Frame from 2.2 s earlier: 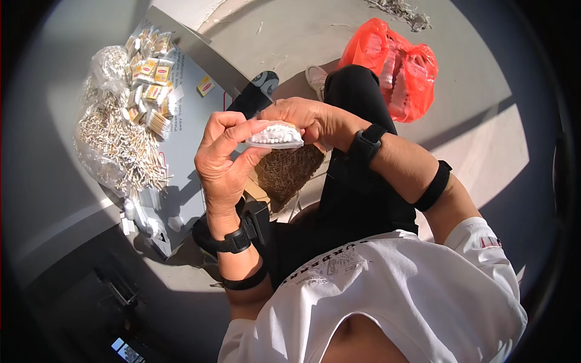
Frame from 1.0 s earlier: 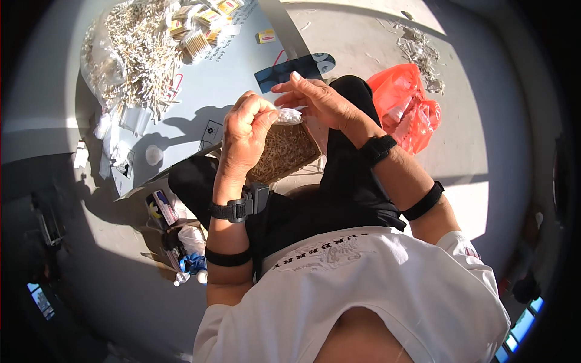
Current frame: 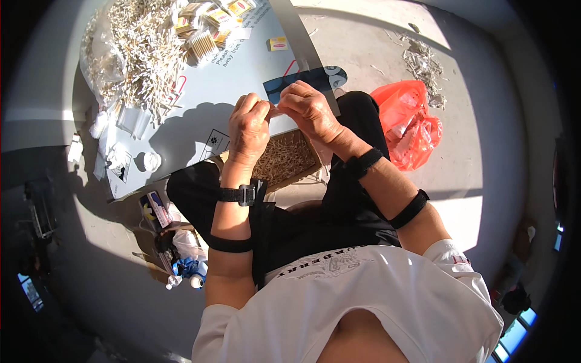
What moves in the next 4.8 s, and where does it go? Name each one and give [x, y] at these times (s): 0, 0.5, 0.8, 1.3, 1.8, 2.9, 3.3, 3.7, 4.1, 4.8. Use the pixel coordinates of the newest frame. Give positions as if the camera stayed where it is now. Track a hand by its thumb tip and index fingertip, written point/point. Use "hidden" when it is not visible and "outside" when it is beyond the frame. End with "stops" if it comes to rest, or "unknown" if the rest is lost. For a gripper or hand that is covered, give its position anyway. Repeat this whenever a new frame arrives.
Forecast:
left hand: [262, 114]/[270, 109] [262, 107]/[266, 103] [260, 107]/[264, 105] [270, 111]/[270, 110] [266, 110]/[268, 107] [274, 117]/[272, 109] [282, 116]/[276, 109] [273, 113]/[271, 111] [263, 105]/[266, 105] [257, 108]/[259, 102]

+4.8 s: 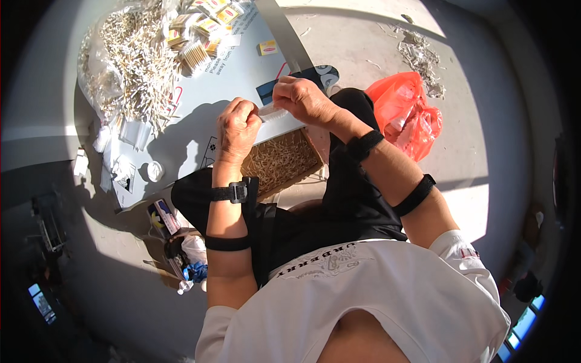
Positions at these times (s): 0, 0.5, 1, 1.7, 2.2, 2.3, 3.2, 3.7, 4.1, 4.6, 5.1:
clear plastic packet of cotton swabs: [270, 112] [271, 109] [272, 111] [277, 109] [280, 110] [281, 108] [270, 89] [273, 104] [273, 105] [272, 106] [274, 116]
left hand: [252, 113]/[253, 108] [254, 110]/[253, 111] [256, 112]/[255, 113] [262, 111]/[262, 110] [264, 110]/[263, 111] [264, 110]/[263, 111] [263, 107]/[264, 107] [279, 133]/[283, 109] [277, 135]/[284, 112] [270, 113]/[256, 111] [281, 123]/[272, 108]
right hand: [277, 104]/[280, 100] [275, 106]/[275, 101] [281, 105]/[281, 102] [281, 109]/[279, 103] [284, 105]/[282, 102] [289, 103]/[284, 101] [283, 107]/[282, 102] [290, 130]/[290, 124] [291, 127]/[292, 124] [280, 113]/[287, 104] [280, 124]/[279, 111]

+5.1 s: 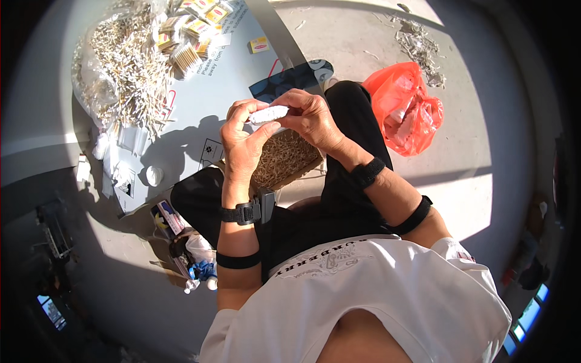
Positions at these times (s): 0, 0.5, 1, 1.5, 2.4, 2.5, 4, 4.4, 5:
clear plastic packet of cotton swabs: [268, 115] [267, 135] [275, 163] [278, 171] [281, 172] [281, 172] [283, 177] [279, 168] [276, 164]
left hand: [276, 122]/[265, 107] [284, 138]/[268, 124] [296, 170]/[275, 155] [297, 181]/[278, 167] [299, 178]/[285, 166] [301, 178]/[286, 165] [297, 186]/[284, 171] [290, 180]/[276, 168] [281, 176]/[272, 172]
right hand: [275, 123]/[273, 110] [277, 136]/[271, 122] [272, 163]/[261, 142] [272, 173]/[263, 159] [271, 177]/[264, 164] [270, 177]/[264, 165] [272, 180]/[265, 166] [275, 174]/[265, 161] [275, 182]/[268, 169]

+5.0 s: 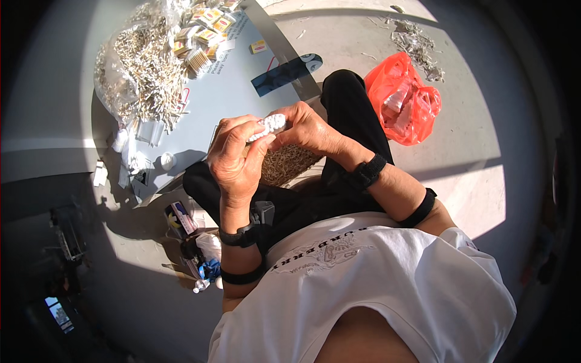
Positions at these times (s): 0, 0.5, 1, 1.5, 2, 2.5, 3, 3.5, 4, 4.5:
left hand: [271, 134]/[260, 124] [270, 136]/[262, 128] [270, 144]/[270, 138] [282, 144]/[261, 124] [284, 140]/[266, 123] stops
right hand: [270, 149]/[263, 138] [270, 149]/[260, 135] [272, 149]/[257, 127] stops

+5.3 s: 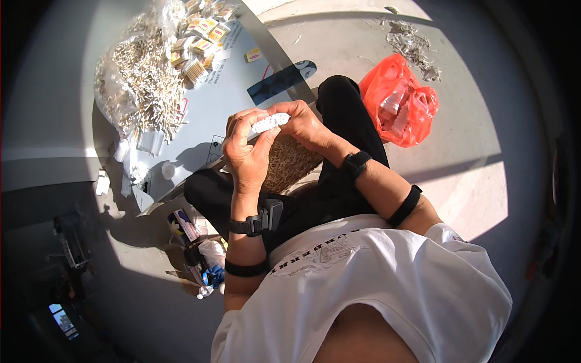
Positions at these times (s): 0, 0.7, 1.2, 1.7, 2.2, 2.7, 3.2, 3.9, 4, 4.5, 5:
clear plastic packet of cotton swabs: [270, 123] [274, 129] [267, 135] [279, 136] [280, 137] [282, 137] [279, 139] [277, 141] [279, 140] [279, 140] [284, 140]
left hand: [275, 128]/[264, 117] [278, 133]/[270, 122] [273, 140]/[263, 129] [285, 140]/[278, 132] [292, 138]/[281, 128] [294, 138]/[285, 129] [281, 140]/[282, 133] [289, 142]/[283, 133] [292, 141]/[284, 133] [290, 138]/[285, 134] [290, 138]/[289, 137]
right hand: [271, 132]/[261, 123] [274, 138]/[265, 126] [267, 146]/[262, 138] [278, 144]/[272, 138] [275, 144]/[273, 140] [273, 145]/[272, 142] [277, 149]/[273, 138] [276, 147]/[272, 140] [275, 147]/[273, 142] [276, 147]/[273, 140] [277, 142]/[277, 134]

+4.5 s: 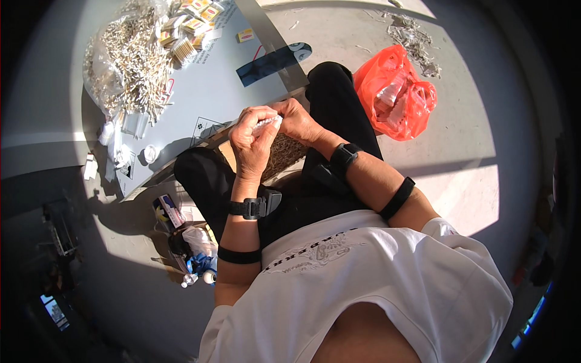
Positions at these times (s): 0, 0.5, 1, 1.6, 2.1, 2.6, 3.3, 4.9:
left hand: [279, 121]/[274, 117] [278, 121]/[278, 120] [268, 126]/[276, 118] [282, 128]/[270, 113] [287, 126]/[275, 114] [287, 124]/[274, 112] [279, 123]/[266, 109] [276, 123]/[265, 112]

